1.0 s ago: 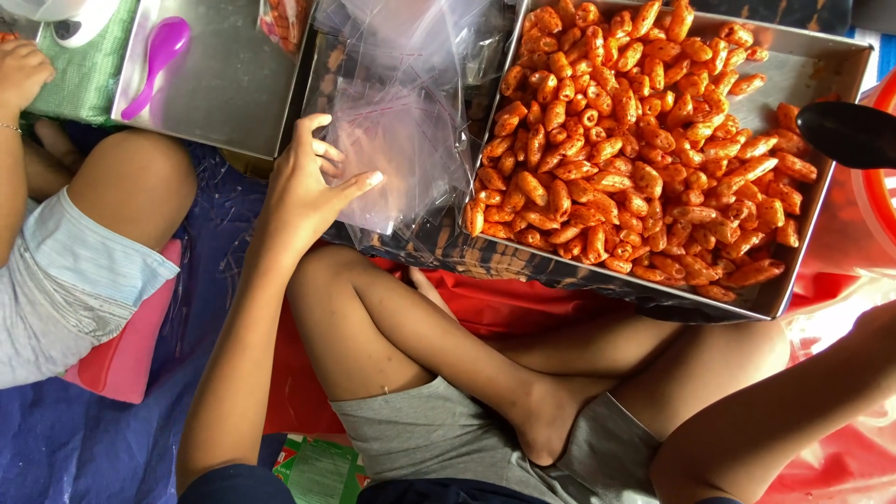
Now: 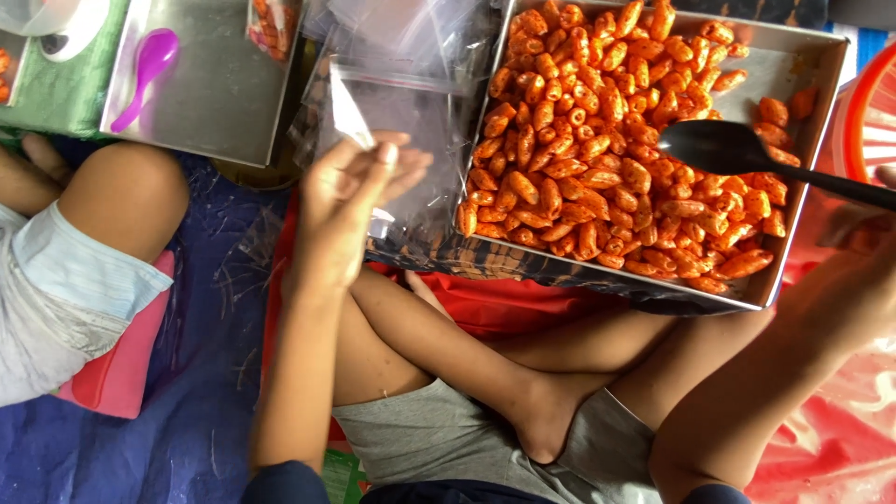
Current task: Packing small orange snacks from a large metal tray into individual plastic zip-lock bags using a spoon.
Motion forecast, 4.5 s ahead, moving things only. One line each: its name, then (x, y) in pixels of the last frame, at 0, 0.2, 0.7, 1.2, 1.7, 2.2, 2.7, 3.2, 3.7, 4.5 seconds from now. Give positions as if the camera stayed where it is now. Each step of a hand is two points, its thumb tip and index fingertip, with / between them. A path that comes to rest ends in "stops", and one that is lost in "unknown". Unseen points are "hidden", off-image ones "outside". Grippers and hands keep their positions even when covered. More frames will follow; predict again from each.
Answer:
black plastic spoon: (777, 165) (725, 199) (698, 200) (698, 206) (662, 223) (666, 222) (665, 199) (659, 255) (811, 203) (698, 197)
clear zip-lock bag: (392, 147) (487, 164) (557, 197) (579, 196) (603, 203) (624, 200) (605, 184) (601, 215) (549, 198) (538, 206)
left hand: (396, 156)/(402, 137) (472, 182)/(470, 126) (536, 213)/(550, 176) (549, 214)/(559, 176) (579, 228)/(589, 177) (620, 251)/(612, 197) (564, 177)/(598, 163) (586, 190)/(597, 178) (517, 185)/(528, 170) (503, 199)/(514, 187)
right hand: outside/(880, 175) (892, 233)/(826, 216) (821, 231)/(777, 214) (827, 227)/(765, 211) (757, 217)/(715, 216) (763, 211)/(717, 216) (763, 191)/(726, 193) (717, 269)/(698, 269) outside/(878, 234) (745, 200)/(735, 190)

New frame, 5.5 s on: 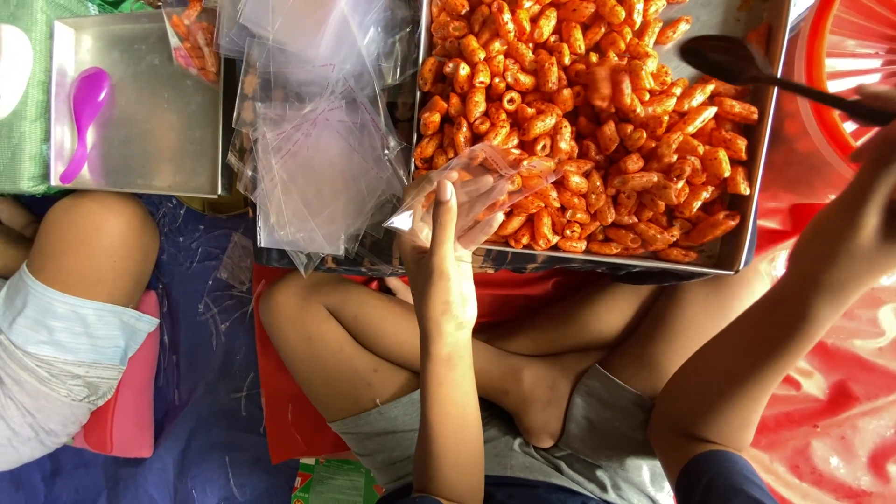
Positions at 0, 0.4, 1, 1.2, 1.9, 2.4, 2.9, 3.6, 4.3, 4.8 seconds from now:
black plastic spoon: (774, 103) (830, 83) (733, 92) (727, 94) (724, 93) (740, 85) (746, 86) (694, 137) (735, 129) (719, 126)
clear zip-lock bag: (476, 192) (477, 193) (485, 194) (484, 195) (482, 191) (480, 188) (485, 185) (490, 185) (531, 162) (556, 173)
left hand: (446, 191)/(455, 169) (449, 195)/(460, 175) (457, 199)/(461, 178) (461, 198)/(462, 174) (465, 195)/(469, 174) (460, 195)/(466, 174) (464, 193)/(473, 176) (475, 194)/(483, 175) (499, 173)/(506, 152) (513, 175)/(527, 155)

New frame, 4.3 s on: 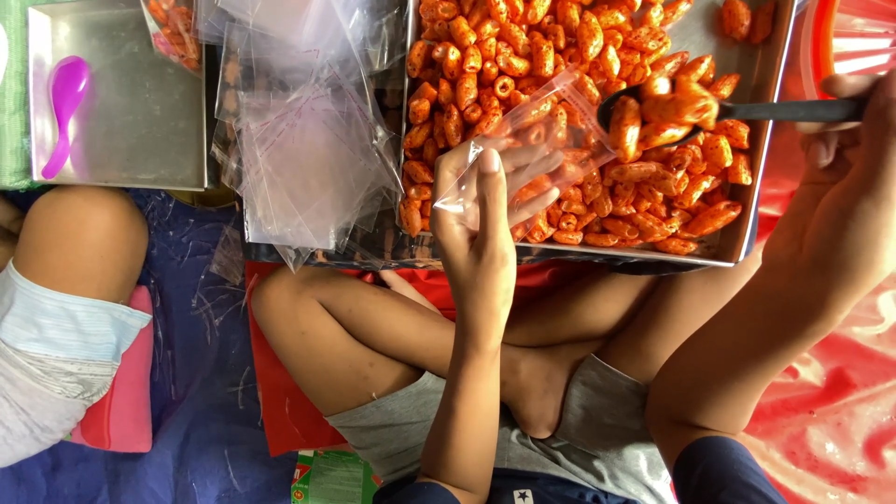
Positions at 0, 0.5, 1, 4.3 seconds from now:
black plastic spoon: (749, 111) (733, 108) (726, 111) hidden
clear zip-lock bag: (529, 151) (556, 163) (557, 153) (621, 58)
left hand: (495, 164)/(502, 140) (510, 166)/(525, 143) (540, 161)/(550, 124) (587, 68)/(594, 6)
right hand: outside/(860, 91) (886, 80)/(822, 91) (850, 68)/(813, 84) unknown

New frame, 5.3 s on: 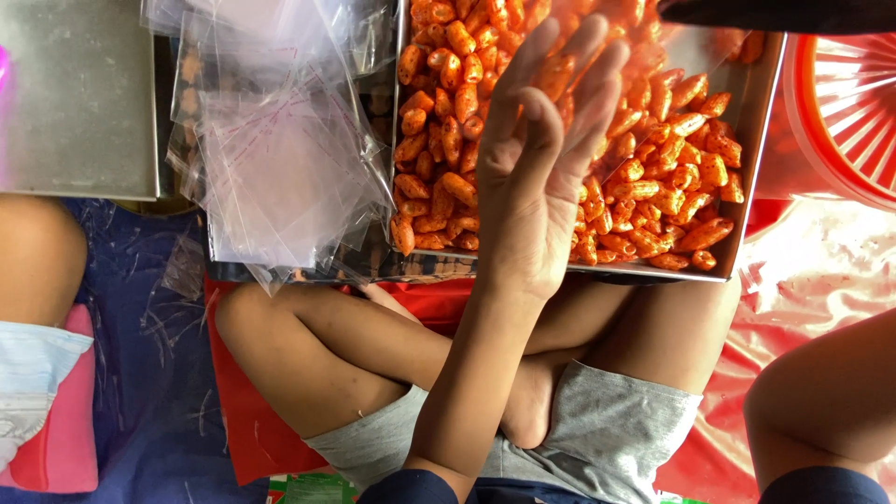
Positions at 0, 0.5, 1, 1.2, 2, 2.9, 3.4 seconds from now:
black plastic spoon: hidden outside (750, 19) (758, 19) outside (725, 0) outside
clear zip-lock bag: (581, 70) (554, 48) (546, 50) (548, 53) (529, 66) (508, 63) (495, 61)
left hand: (564, 113)/(553, 34) (491, 111)/(500, 44) (482, 99)/(496, 33) (489, 97)/(517, 43) (487, 87)/(520, 42) (463, 77)/(527, 43) (475, 82)/(511, 42)

